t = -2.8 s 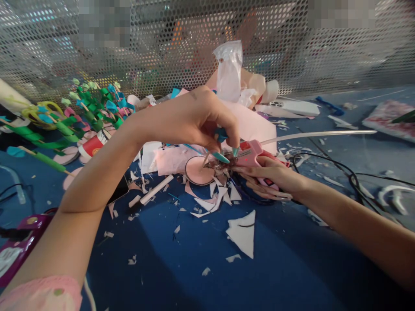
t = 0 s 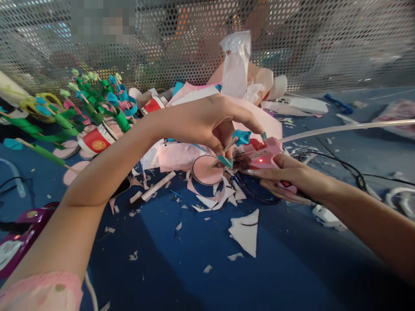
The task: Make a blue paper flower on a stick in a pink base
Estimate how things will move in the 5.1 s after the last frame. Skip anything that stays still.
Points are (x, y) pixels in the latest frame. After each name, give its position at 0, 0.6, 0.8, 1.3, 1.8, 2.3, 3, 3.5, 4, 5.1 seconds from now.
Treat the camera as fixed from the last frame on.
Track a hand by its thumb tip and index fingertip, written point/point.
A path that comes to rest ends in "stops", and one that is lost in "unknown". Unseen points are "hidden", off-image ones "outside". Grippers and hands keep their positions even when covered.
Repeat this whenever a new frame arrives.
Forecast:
pink hot glue gun: (266, 157) (269, 158) (268, 159) (270, 160) (270, 160) (271, 161) (249, 195) (247, 199) (296, 175) (321, 150)
wooden stick with blue paper flower: (228, 149) (225, 150) (224, 149) (225, 148) (224, 148) (223, 148) (222, 148) (222, 147) (222, 146) (222, 125)
left hand: (229, 150)/(264, 143) (230, 151)/(260, 137) (228, 151)/(259, 136) (229, 151)/(245, 148) (222, 151)/(238, 151) (220, 150)/(238, 152) (221, 150)/(236, 152) (220, 150)/(235, 152) (225, 152)/(235, 152) (222, 136)/(260, 98)
right hand: (249, 172)/(276, 188) (253, 170)/(258, 186) (249, 174)/(277, 192) (251, 175)/(280, 195) (253, 174)/(266, 192) (251, 180)/(280, 197) (252, 199)/(257, 203) (257, 200)/(255, 203) (302, 175)/(288, 167) (203, 149)/(214, 147)

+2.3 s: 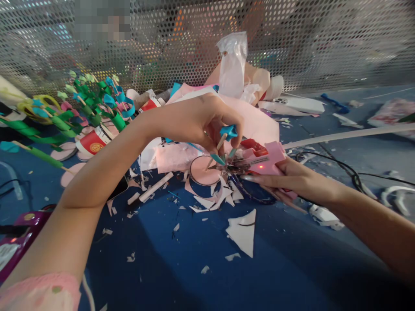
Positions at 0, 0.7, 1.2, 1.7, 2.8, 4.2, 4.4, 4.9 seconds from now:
pink hot glue gun: (267, 162) (246, 196) (244, 199) (292, 175) (319, 149) stops
wooden stick with blue paper flower: (219, 149) (217, 148) (217, 148) (217, 147) (217, 126) (210, 88) (213, 86) (214, 85)
round pink base: (205, 171) (205, 171) (205, 171) (205, 171) (205, 171) (203, 126) stops
left hand: (215, 151)/(233, 152) (217, 151)/(231, 153) (215, 151)/(231, 153) (220, 153)/(230, 152) (217, 137)/(254, 100) (212, 139)/(204, 116) stops
right hand: (248, 180)/(276, 197) (249, 200)/(254, 203) (254, 200)/(251, 203) (297, 175)/(284, 167) (199, 150)/(210, 148) (195, 102)/(206, 106) (197, 100)/(208, 105) (197, 99)/(209, 105)

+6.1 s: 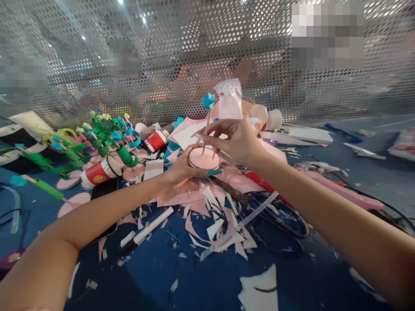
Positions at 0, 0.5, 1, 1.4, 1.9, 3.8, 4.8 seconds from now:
wooden stick with blue paper flower: (207, 125) (211, 126) (212, 126) (213, 126) (212, 126) (193, 158) (215, 125)
left hand: (213, 175)/(206, 147) (212, 176)/(206, 148) (212, 176)/(206, 147) (212, 175)/(206, 147) (213, 176)/(207, 148) (212, 174)/(210, 164) (213, 177)/(206, 147)
right hand: (197, 138)/(202, 139) (193, 144)/(206, 142) (197, 137)/(200, 137) (194, 140)/(200, 135) (196, 136)/(202, 135) (190, 162)/(185, 163) (198, 137)/(200, 134)

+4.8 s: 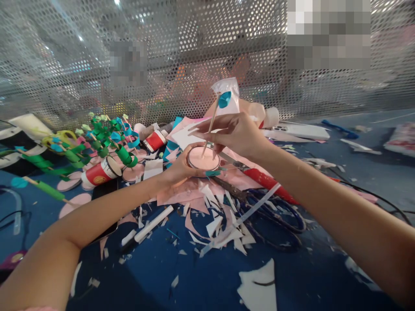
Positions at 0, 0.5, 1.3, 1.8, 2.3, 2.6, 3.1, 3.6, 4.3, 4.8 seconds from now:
right hand: (195, 136)/(198, 133) (199, 139)/(199, 132) (195, 142)/(206, 140) (197, 138)/(197, 131) (191, 137)/(205, 136) (194, 142)/(201, 141) (190, 141)/(204, 136) (192, 137)/(208, 140) (194, 140)/(210, 140) (199, 143)/(201, 137)

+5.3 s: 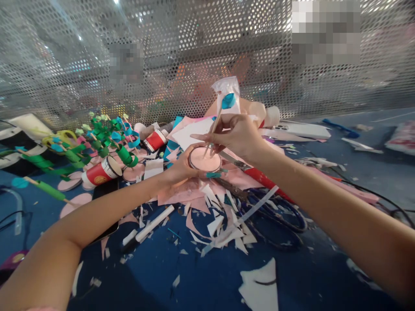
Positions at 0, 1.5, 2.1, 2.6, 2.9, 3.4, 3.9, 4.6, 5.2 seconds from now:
right hand: (192, 139)/(211, 135) (194, 138)/(203, 137) (198, 136)/(199, 131) (197, 138)/(197, 135) (196, 146)/(210, 141) (197, 145)/(212, 139) (199, 140)/(202, 136) (194, 141)/(209, 138) (192, 139)/(200, 137)

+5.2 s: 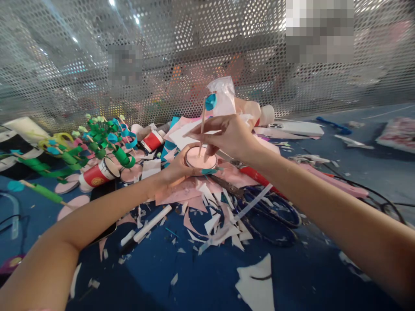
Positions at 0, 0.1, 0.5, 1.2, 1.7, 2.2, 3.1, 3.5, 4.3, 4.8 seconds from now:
wooden stick with blue paper flower: (203, 126) (202, 128) (203, 127) (211, 126) (208, 129) (208, 128) (207, 125) (207, 126) (205, 126) (205, 130)
right hand: (186, 139)/(194, 137) (186, 141)/(193, 139) (188, 142)/(192, 135) (191, 140)/(192, 135) (189, 145)/(202, 135) (188, 147)/(204, 139) (192, 141)/(192, 133) (187, 140)/(202, 137) (190, 144)/(195, 137) (189, 147)/(203, 137)

